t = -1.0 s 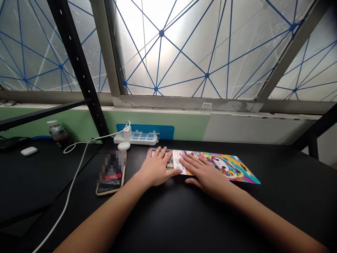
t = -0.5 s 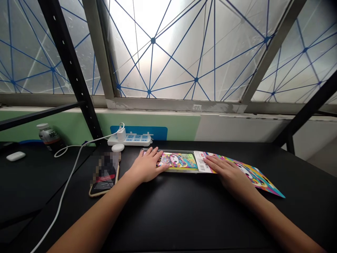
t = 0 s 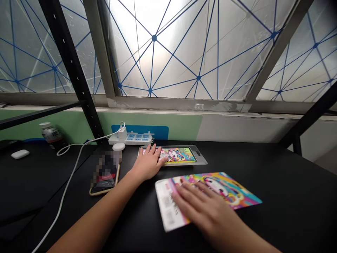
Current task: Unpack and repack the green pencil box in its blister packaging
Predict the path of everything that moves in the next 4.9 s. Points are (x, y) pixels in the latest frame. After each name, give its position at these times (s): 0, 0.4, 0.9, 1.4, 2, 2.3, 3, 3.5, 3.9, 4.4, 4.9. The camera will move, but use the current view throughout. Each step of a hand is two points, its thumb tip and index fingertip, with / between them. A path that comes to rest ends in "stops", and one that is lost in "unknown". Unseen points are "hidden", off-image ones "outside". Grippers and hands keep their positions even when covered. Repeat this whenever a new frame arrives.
colorful printed backing card: (207, 195) (180, 178) stops
green pencil box with cartoon lids: (170, 156) (170, 156) (167, 155) (168, 154) (179, 169) (181, 189) (192, 192) (190, 183) (189, 184) (185, 183) (184, 181)
right hand: (193, 207)/(173, 194) (150, 193)/(149, 177) (175, 156)/(173, 157) (177, 158)/(178, 150) (199, 171)/(192, 162) (207, 199)/(195, 189) (212, 170)/(207, 172) (221, 200)/(209, 177) (211, 176)/(209, 174) (179, 174)/(181, 174) (186, 172)/(185, 169)

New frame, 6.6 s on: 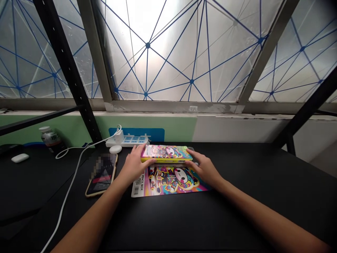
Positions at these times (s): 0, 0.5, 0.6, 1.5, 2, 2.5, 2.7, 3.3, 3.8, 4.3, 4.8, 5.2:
colorful printed backing card: (171, 179) (171, 180) (174, 178) (184, 189) (211, 166) (214, 173) (220, 171) (219, 170) (218, 173) (207, 173) (180, 166) (181, 167)
clear plastic blister tray: (167, 157) (169, 159) (170, 159) (156, 157) (154, 162) (155, 164) (154, 164) (155, 164) (175, 168) (178, 169) (175, 167) (181, 170)
green pencil box with cartoon lids: (167, 154) (168, 158) (154, 160) (154, 160) (154, 160) (154, 160) (154, 160) (154, 160) (173, 167) (169, 168) hidden hidden
left hand: (155, 157)/(146, 143) (165, 156)/(162, 146) (169, 158)/(164, 148) (156, 158)/(152, 149) (157, 160)/(153, 155) (159, 162)/(154, 156) (159, 162)/(155, 156) (161, 163)/(157, 157) (160, 148)/(162, 148) (152, 148)/(157, 143) (154, 149)/(153, 145) (158, 159)/(156, 147)
right hand: (187, 158)/(186, 148) (182, 183)/(176, 177) (175, 200)/(168, 183) (185, 172)/(191, 173) (203, 156)/(211, 164) (192, 159)/(193, 164) (196, 157)/(200, 164) (197, 155)/(201, 160) (196, 157)/(200, 163) (193, 168)/(191, 155) (164, 161)/(167, 153) (183, 160)/(189, 158)

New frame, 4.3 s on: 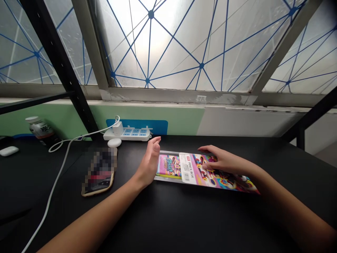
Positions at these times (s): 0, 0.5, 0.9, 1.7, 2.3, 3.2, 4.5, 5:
colorful printed backing card: (221, 172) (190, 164) (191, 166) (174, 167) (180, 157) (176, 159) (230, 162) (235, 169)
clear plastic blister tray: (189, 168) (181, 165) (188, 167) (176, 160) (181, 156) hidden (169, 158) (169, 157)
green pencil box with cartoon lids: (178, 167) hidden hidden (175, 161) (180, 156) hidden (170, 156) (170, 156)
left hand: (158, 144)/(162, 138) (159, 144)/(157, 139) (163, 156)/(160, 141) (177, 173)/(170, 158) (169, 169)/(169, 145) (173, 174)/(171, 150) (171, 170)/(163, 148) (162, 156)/(161, 145)
right hand: (203, 165)/(199, 150) (170, 157)/(172, 148) (191, 156)/(196, 154) (188, 174)/(186, 168) (191, 151)/(192, 139) (174, 179)/(168, 157) (220, 168)/(204, 157) (228, 178)/(207, 167)

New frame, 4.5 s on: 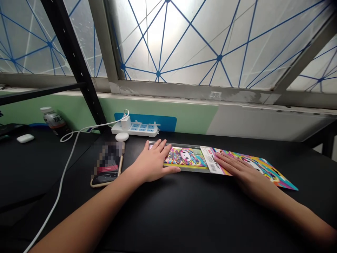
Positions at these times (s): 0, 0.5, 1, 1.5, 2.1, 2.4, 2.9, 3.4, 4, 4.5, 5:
colorful printed backing card: (246, 167) (257, 177) (190, 179) stops
clear plastic blister tray: (182, 157) (181, 156) (189, 154) (188, 153) (186, 153) (191, 154) stops
green pencil box with cartoon lids: (181, 157) (181, 157) (181, 157) (181, 153) (181, 153) (182, 153) (191, 172) (190, 190) (194, 190) (200, 196) (197, 180)
left hand: (181, 170)/(173, 145) (172, 154)/(170, 143) (173, 154)/(174, 147) (173, 153)/(174, 146) (174, 153)/(173, 142) (172, 153)/(171, 139) (164, 175)/(173, 166) (161, 197)/(159, 167) (165, 202)/(148, 153) (167, 198)/(151, 156) (162, 185)/(160, 172)
right hand: (234, 172)/(217, 159) (246, 184)/(224, 171) (160, 197)/(155, 179) (186, 153)/(185, 148) (186, 155)/(185, 147) (185, 156)/(188, 145) (214, 175)/(203, 163) (203, 210)/(201, 182) (204, 156)/(208, 156) (233, 213)/(239, 165) (231, 183)/(227, 164)

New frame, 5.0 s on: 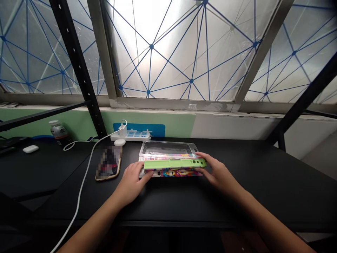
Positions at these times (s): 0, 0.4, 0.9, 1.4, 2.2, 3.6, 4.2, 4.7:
colorful printed backing card: (172, 169) (172, 169) (172, 169) (172, 169) (172, 169) (172, 169) (170, 162) (179, 172)
clear plastic blister tray: (169, 149) (169, 149) (169, 149) (169, 149) (169, 149) (170, 147) (165, 147) (160, 147)
green pencil box with cartoon lids: (175, 165) (170, 168) (168, 168) (172, 168) (173, 169) (160, 157) stops
left hand: (151, 171)/(150, 164) (149, 169)/(146, 159) (152, 172)/(141, 151) (142, 162)/(149, 161) (137, 163)/(142, 153) (171, 145)/(165, 140) unknown
right hand: (199, 166)/(196, 153) (186, 162)/(185, 160) (165, 158)/(165, 160) (189, 183)/(179, 169) (198, 174)/(195, 158) (171, 176)/(167, 161) (173, 178)/(168, 173) (175, 163)/(180, 162)

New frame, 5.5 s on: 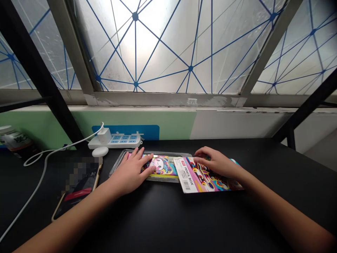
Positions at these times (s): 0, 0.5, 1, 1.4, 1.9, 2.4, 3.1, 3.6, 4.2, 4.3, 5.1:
colorful printed backing card: (213, 174) (221, 176) (234, 168) (231, 170) (221, 185) (217, 181) (180, 181) (168, 174) (164, 185) (164, 184) (168, 167)
clear plastic blister tray: (152, 166) (149, 173) (150, 173) (149, 172) (168, 183) (172, 182) (167, 183) (167, 168) (163, 174) (163, 174) (168, 169)
green pencil box with cartoon lids: (151, 166) (151, 166) (151, 166) (151, 166) (163, 183) (160, 182) (161, 168) (161, 159) (161, 172) (161, 173) (165, 170)
left hand: (156, 167)/(153, 155) (153, 176)/(152, 160) (153, 177)/(151, 161) (151, 178)/(151, 161) (165, 183)/(167, 163) (130, 151)/(141, 149) (150, 169)/(149, 157) (147, 166)/(144, 158) (156, 183)/(152, 167) (153, 179)/(153, 161) (154, 175)/(151, 150)
right hand: (195, 159)/(195, 158) (197, 163)/(200, 164) (202, 158)/(204, 157) (201, 158)/(203, 158) (185, 167)/(189, 169) (196, 175)/(193, 163) (163, 173)/(165, 158) (185, 165)/(195, 162) (184, 189)/(181, 187) (182, 187)/(182, 188) (185, 176)/(187, 154)

